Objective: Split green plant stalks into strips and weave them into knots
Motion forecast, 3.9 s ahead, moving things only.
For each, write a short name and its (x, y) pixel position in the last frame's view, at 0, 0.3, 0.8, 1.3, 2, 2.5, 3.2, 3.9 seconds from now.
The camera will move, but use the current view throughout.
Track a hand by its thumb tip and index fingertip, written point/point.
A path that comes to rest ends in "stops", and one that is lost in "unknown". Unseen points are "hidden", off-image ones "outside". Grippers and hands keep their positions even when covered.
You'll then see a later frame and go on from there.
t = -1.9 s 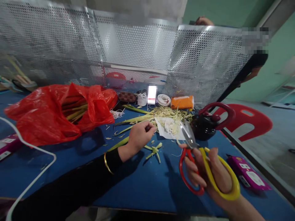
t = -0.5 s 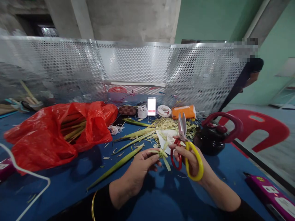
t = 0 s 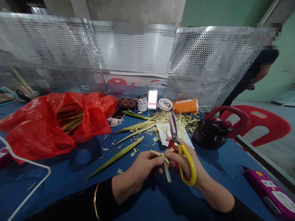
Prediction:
scissors with red and yellow handles: (178, 149) (181, 149) (178, 148) (176, 154) (173, 157) (173, 158) (182, 145) (173, 158)
small woven knot of green strips: (165, 160) (165, 159) (152, 142) (145, 138) (146, 141) (147, 140) (149, 140) (144, 136)
left hand: (168, 159)/(168, 163) (165, 158)/(166, 158) (152, 139)/(151, 141) (146, 134)/(145, 136) (149, 137)/(148, 141) (149, 137)/(148, 140) (150, 137)/(148, 138) (145, 133)/(142, 132)
right hand: (164, 151)/(168, 141) (165, 149)/(170, 140) (169, 152)/(169, 139) (168, 160)/(167, 147) (165, 160)/(164, 157) (164, 161)/(164, 157) (171, 147)/(170, 139) (166, 160)/(164, 150)

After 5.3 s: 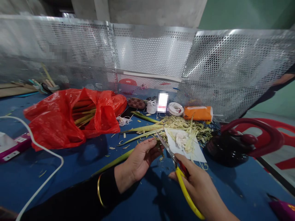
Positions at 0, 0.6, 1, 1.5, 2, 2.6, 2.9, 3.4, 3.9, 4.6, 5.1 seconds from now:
scissors with red and yellow handles: (178, 168) (188, 161) (186, 162) (183, 163) (179, 165) (180, 166) (180, 166) (179, 167) (180, 166) (181, 167) (181, 168)
small woven knot of green strips: (159, 144) (159, 142) (156, 141) (148, 135) (149, 139) (149, 140) (147, 140) (146, 141) (149, 139) (144, 136) (145, 137)
left hand: (157, 143)/(158, 140) (161, 143)/(157, 140) (156, 138)/(154, 133) (147, 130)/(146, 130) (150, 133)/(148, 132) (151, 135)/(151, 134) (151, 134)/(151, 133) (150, 134)/(150, 133) (151, 135)/(149, 134) (151, 136)/(149, 135) (155, 138)/(151, 136)
right hand: (170, 172)/(171, 161) (182, 164)/(181, 150) (178, 164)/(179, 151) (176, 168)/(178, 151) (173, 173)/(172, 155) (174, 172)/(173, 153) (174, 172)/(173, 154) (173, 172)/(173, 154) (174, 170)/(174, 154) (174, 173)/(167, 160) (174, 173)/(169, 158)

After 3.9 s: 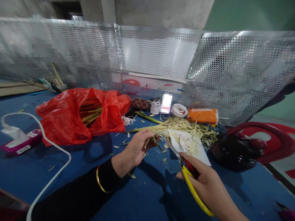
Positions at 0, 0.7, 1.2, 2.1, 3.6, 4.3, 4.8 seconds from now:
scissors with red and yellow handles: (184, 167) (185, 169) (186, 170) (184, 171) (184, 171) (190, 171) (191, 172)
small woven knot of green strips: (153, 139) (149, 136) (150, 137) (152, 141) (154, 146) (150, 148) (151, 148)
left hand: (155, 135)/(154, 134) (156, 136)/(154, 135) (160, 138)/(156, 136) (158, 137)/(153, 136) (161, 143)/(159, 142) (158, 144)/(159, 144) (159, 144)/(159, 143)
right hand: (178, 171)/(178, 155) (179, 173)/(171, 161) (178, 174)/(173, 159) (176, 175)/(172, 162) (176, 175)/(174, 159) (184, 176)/(180, 156) (190, 174)/(181, 157)

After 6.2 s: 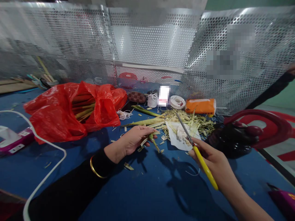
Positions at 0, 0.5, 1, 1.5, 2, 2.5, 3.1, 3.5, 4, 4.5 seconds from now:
scissors with red and yellow handles: (195, 149) (187, 153) (193, 150) (187, 158) (191, 153) (190, 154) (199, 153) (193, 158) (194, 162) (197, 164)
small woven knot of green strips: (151, 137) (165, 146) (168, 153) (168, 156) (177, 165) (173, 165) (160, 142) (157, 138) (158, 142) (157, 143)
left hand: (157, 130)/(158, 134) (166, 144)/(164, 141) (172, 148)/(170, 143) (173, 151)/(163, 151) (179, 164)/(178, 163) (178, 162)/(176, 166) (163, 138)/(163, 139) (161, 135)/(160, 136) (163, 139)/(164, 139) (163, 141)/(164, 142)
right hand: (186, 152)/(186, 141) (176, 160)/(179, 144) (179, 154)/(182, 143) (176, 161)/(181, 146) (179, 154)/(180, 144) (175, 158)/(180, 144) (193, 161)/(190, 141) (188, 170)/(182, 148) (188, 170)/(181, 148) (191, 173)/(181, 154)

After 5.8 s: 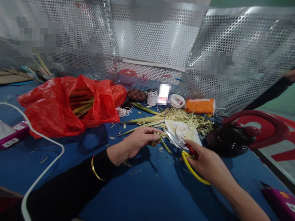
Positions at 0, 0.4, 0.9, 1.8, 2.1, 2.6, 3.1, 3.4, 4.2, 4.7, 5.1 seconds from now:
small woven knot of green strips: (159, 139) (164, 142) (165, 144) (167, 145) (168, 144) (168, 146) (166, 144) (168, 148) (167, 145) (168, 144) (166, 140)
left hand: (163, 138)/(165, 136) (166, 142)/(162, 137) (167, 145)/(163, 140) (167, 142)/(163, 146) (167, 143)/(164, 147) (170, 143)/(164, 147) (174, 151)/(169, 152) (173, 153)/(169, 158) (173, 150)/(166, 154) (173, 151)/(166, 154) (168, 144)/(164, 148)
right hand: (185, 155)/(184, 142) (184, 157)/(182, 146) (185, 154)/(187, 155) (169, 140)/(171, 147) (170, 140)/(171, 147) (169, 145)/(168, 147) (166, 144)/(167, 148) (168, 144)/(168, 152) (168, 144)/(169, 148) stops

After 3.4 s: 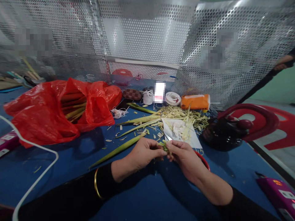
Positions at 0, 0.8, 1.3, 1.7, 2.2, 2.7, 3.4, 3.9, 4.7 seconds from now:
small woven knot of green strips: (165, 147) (164, 144) (164, 143) (162, 140) (164, 140) (166, 141) (162, 143) (158, 143) (154, 139)
left hand: (170, 152)/(166, 157) (169, 150)/(163, 153) (170, 150)/(163, 154) (165, 143)/(161, 147) (169, 148)/(163, 153) (167, 140)/(164, 143) (165, 142)/(162, 143) (163, 141)/(159, 145) (158, 134)/(153, 139)
right hand: (165, 143)/(166, 151) (165, 144)/(166, 147) (165, 144)/(165, 145) (165, 143)/(165, 146) (164, 144)/(166, 146) (163, 146)/(169, 147) (157, 149)/(161, 160) (156, 154)/(160, 158) (158, 151)/(161, 157)

